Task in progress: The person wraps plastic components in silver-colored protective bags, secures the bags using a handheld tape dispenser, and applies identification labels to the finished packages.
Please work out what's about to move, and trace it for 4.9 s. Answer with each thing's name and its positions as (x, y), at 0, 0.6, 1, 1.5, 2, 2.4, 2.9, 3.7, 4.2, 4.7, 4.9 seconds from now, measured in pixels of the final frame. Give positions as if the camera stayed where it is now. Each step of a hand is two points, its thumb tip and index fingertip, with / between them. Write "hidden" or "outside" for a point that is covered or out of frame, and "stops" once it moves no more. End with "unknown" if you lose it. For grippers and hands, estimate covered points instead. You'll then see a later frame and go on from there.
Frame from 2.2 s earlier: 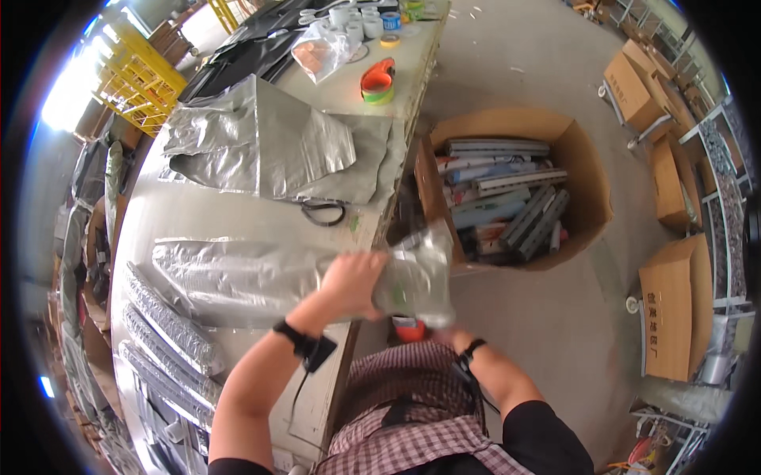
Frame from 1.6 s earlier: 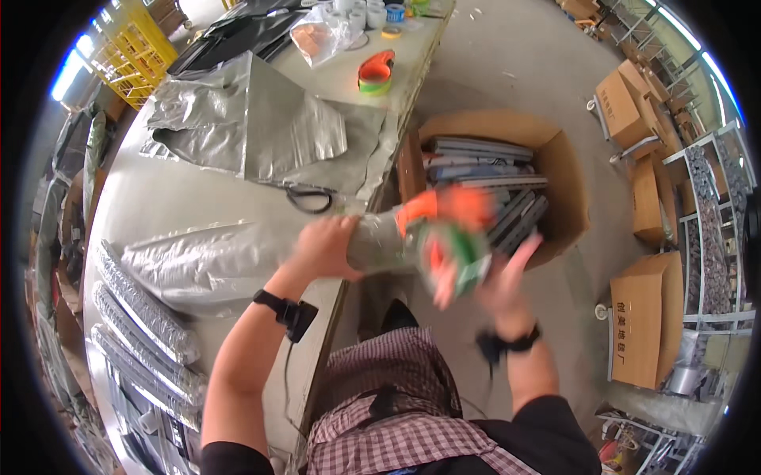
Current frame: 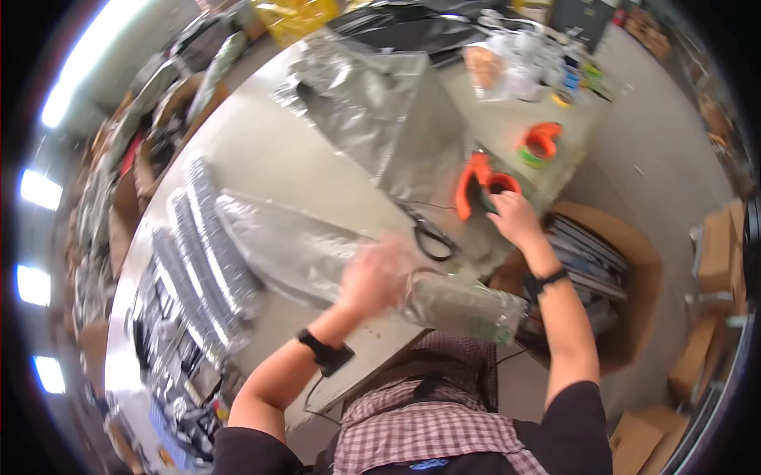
long silver wrapped package: (351, 271) (423, 248) (314, 251) (330, 299) (325, 306) (307, 275) (314, 278) (360, 285) (389, 296) (389, 300) (367, 297)
orange dispenser with dark green tape: (487, 190) (473, 182) stops
orange dispenser with light green tape: (540, 144) (540, 144) (540, 144) (540, 144) (540, 144) (540, 144) (528, 136) (513, 320) (441, 340) (428, 371) (413, 392)
left hand: (390, 281)/(393, 258) (311, 307)/(272, 290) (385, 365)/(363, 359) (371, 383)/(374, 384) (364, 392)/(384, 382) (336, 343)/(323, 327) (356, 342)/(385, 332) (446, 331)/(472, 291) (456, 283)/(456, 287) (445, 284)/(468, 235) (423, 334)/(444, 283)
right hand: (485, 215)/(492, 199) (642, 143)/(606, 137) (315, 216)/(301, 185) (441, 341)/(441, 343) (428, 345)/(411, 347) (382, 312)/(388, 301) (509, 125)/(518, 138) (515, 349)/(497, 327) (417, 361)/(418, 352) (426, 377)/(407, 374) (431, 384)/(414, 373)

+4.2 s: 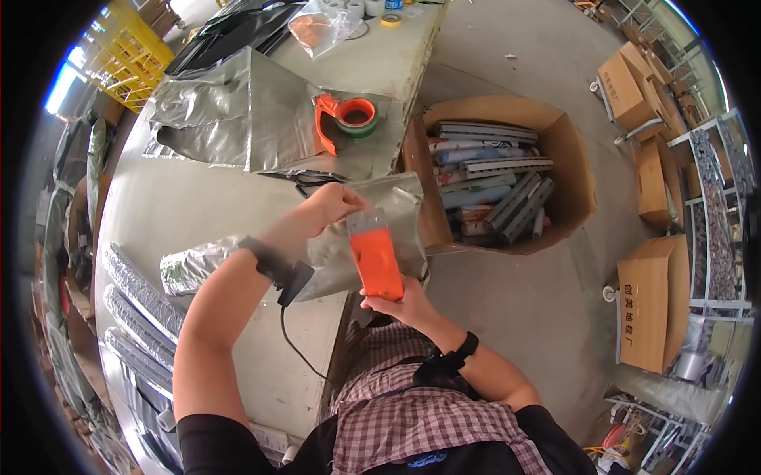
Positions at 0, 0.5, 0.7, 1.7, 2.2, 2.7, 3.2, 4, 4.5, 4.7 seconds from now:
long silver wrapped package: (315, 249) (316, 253) (295, 260) (297, 272) (283, 251) (298, 248) (249, 285) (211, 320) stops
orange dispenser with light green tape: (376, 259) (386, 301) (396, 337) (427, 250) (444, 306) (480, 262) (388, 74) (349, 89) stops
white shipping label: hidden hidden hidden hidden hidden hidden hidden (251, 437) (223, 372) (214, 336)
left hand: (370, 206)/(373, 211) (361, 213)/(357, 157) (367, 270)/(363, 215) (389, 290)/(386, 239) (379, 245)/(366, 201) (408, 249)/(413, 195) (395, 316)/(396, 311) (272, 419)/(273, 422) (270, 357)/(263, 355) (273, 368)/(268, 361)
right hand: (371, 297)/(369, 289) (395, 312)/(378, 321) (411, 322)/(393, 322) (469, 221)/(418, 242) (477, 300)/(435, 316) (476, 243)/(476, 258) (392, 95)/(389, 86) (272, 314)/(269, 319) (256, 341)/(265, 345) (235, 307)/(241, 306)

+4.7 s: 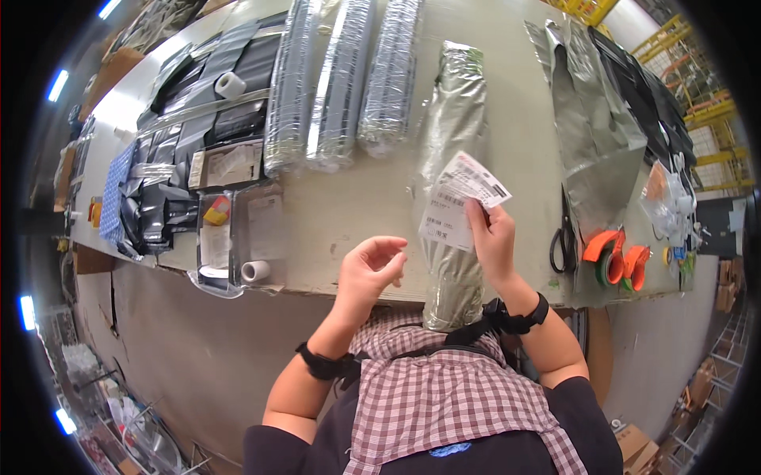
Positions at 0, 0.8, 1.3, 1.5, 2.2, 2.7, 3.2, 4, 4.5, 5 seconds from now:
long silver wrapped package: (455, 166) (455, 166) (455, 166) (455, 166) (455, 166) (455, 166) (464, 174) outside hidden hidden
white shipping label: (461, 199) (451, 215) (432, 233) (436, 225) (448, 244) (466, 176) (460, 177) hidden hidden hidden
film-wrapped grey plastic strips: (391, 69) (391, 69) (391, 69) (391, 69) (391, 69) (391, 69) (391, 69) (391, 69) (406, 65) (482, 191)
left hand: (404, 255)/(407, 244) (417, 260)/(419, 259) (426, 262)/(427, 264) (432, 259)/(433, 262) (383, 271)/(379, 272) (260, 383)/(258, 381) (445, 256)/(423, 206) (446, 168)/(438, 130) (392, 146)/(378, 122) (480, 201)/(456, 155)
right hand: (467, 199)/(459, 200) (460, 211)/(460, 204) (439, 263)/(439, 251) (440, 265)/(441, 254) (484, 225)/(473, 227) (490, 204)/(473, 183) (454, 280)/(483, 228) (465, 33)/(479, 14) (404, 124)/(443, 102) (481, 299)/(504, 266)

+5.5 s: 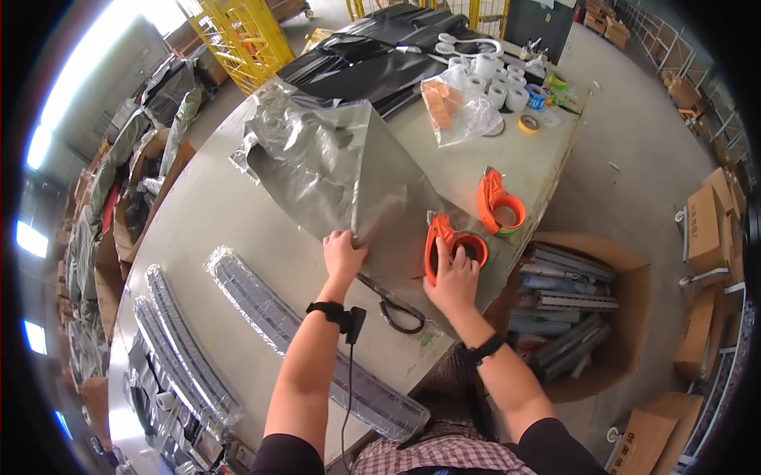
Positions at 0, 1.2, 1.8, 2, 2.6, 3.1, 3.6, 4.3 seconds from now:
film-wrapped grey plastic strips: (303, 344) (303, 344) (303, 344) (303, 335) (397, 359) (400, 384) (413, 412) (411, 412)
silver protective bag: (339, 172) (229, 351) (207, 372) (222, 357) (238, 332) (235, 331) (228, 320) (225, 323)
left hand: (361, 240)/(350, 240) (339, 435)/(304, 412) (334, 435)/(318, 414) (285, 413)/(267, 382) (313, 383)/(294, 363) (318, 404)/(309, 385) (312, 390)/(303, 378) (302, 390)/(298, 378)
right hand: (431, 273)/(445, 235) (227, 295)/(206, 270) (310, 381)/(273, 343) (339, 372)/(323, 312) (457, 401)/(455, 387) (456, 426)/(448, 388) (493, 452)/(479, 410) (489, 451)/(474, 409)

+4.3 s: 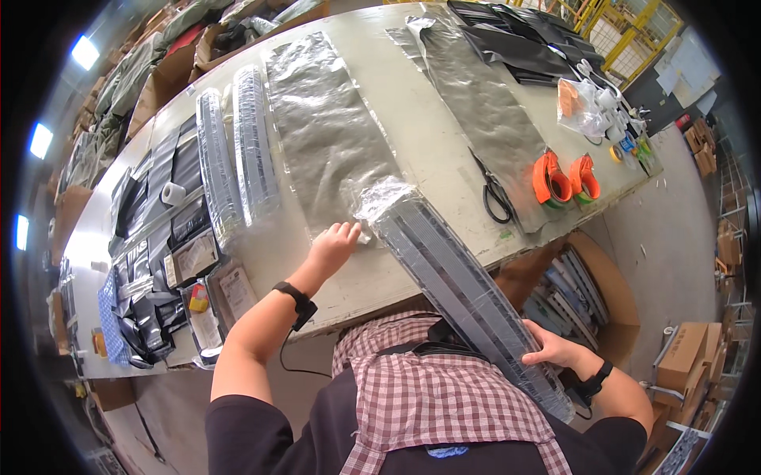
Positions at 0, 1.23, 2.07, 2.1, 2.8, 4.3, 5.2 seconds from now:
film-wrapped grey plastic strips: (464, 294) (467, 287) (458, 292) (459, 291) (387, 222) hidden hidden
silver protective bag: (327, 133) (324, 138) (340, 123) (340, 124) (332, 91) (358, 149) (358, 149)
left hand: (347, 241)/(352, 226) (345, 261)/(358, 245) (359, 220)/(362, 212) (359, 219)/(362, 212) (335, 180)/(331, 182) (215, 326)/(211, 328) (223, 324)/(212, 327)
right hand: (522, 359)/(510, 323) (525, 351)/(513, 318) (513, 337)/(500, 309) (514, 335)/(501, 311) (395, 216)/(405, 218) (423, 294)/(416, 282) (393, 314)/(387, 311)

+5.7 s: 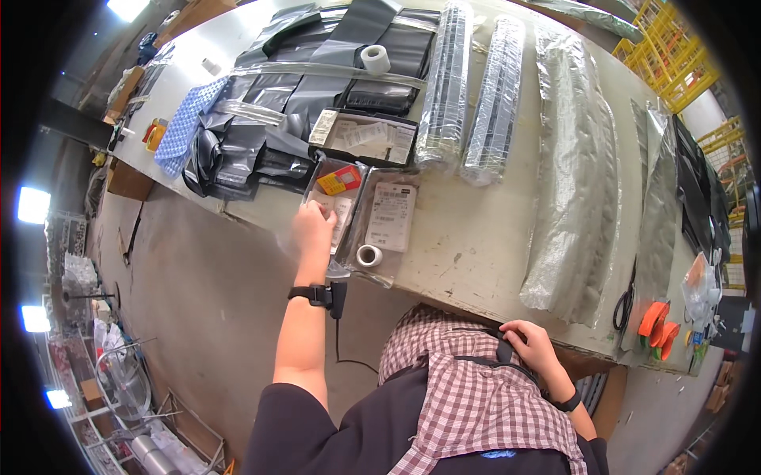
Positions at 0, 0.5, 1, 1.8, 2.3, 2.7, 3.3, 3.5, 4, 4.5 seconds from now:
silver protective bag: (574, 178) (574, 178) (574, 178) (574, 178) (574, 178) (574, 190) (561, 171) (569, 163) (559, 134) (566, 207)
small white paper slip: (333, 211) (415, 242) (513, 307) (546, 337) (539, 346) hidden hidden hidden hidden hidden
small red and yellow card: (339, 180) (339, 180) (342, 184) (330, 183) (535, 334) hidden hidden hidden hidden hidden
left hand: (330, 210)/(320, 209) (402, 250)/(399, 245) (335, 178)/(333, 171) (336, 183)/(319, 183) (542, 315)/(541, 302) (549, 304)/(574, 296) (522, 267)/(545, 277) (532, 239)/(544, 239) (553, 193)/(590, 210) (551, 306)/(587, 310)
right hand: (509, 331)/(505, 326) (489, 305)/(482, 290) (513, 302)/(502, 305) (546, 334)/(535, 334) (541, 348)/(542, 334) (541, 273)/(542, 261) (589, 276)/(584, 263) (593, 263)/(588, 262) (573, 223)/(578, 221) (641, 314)/(641, 329)

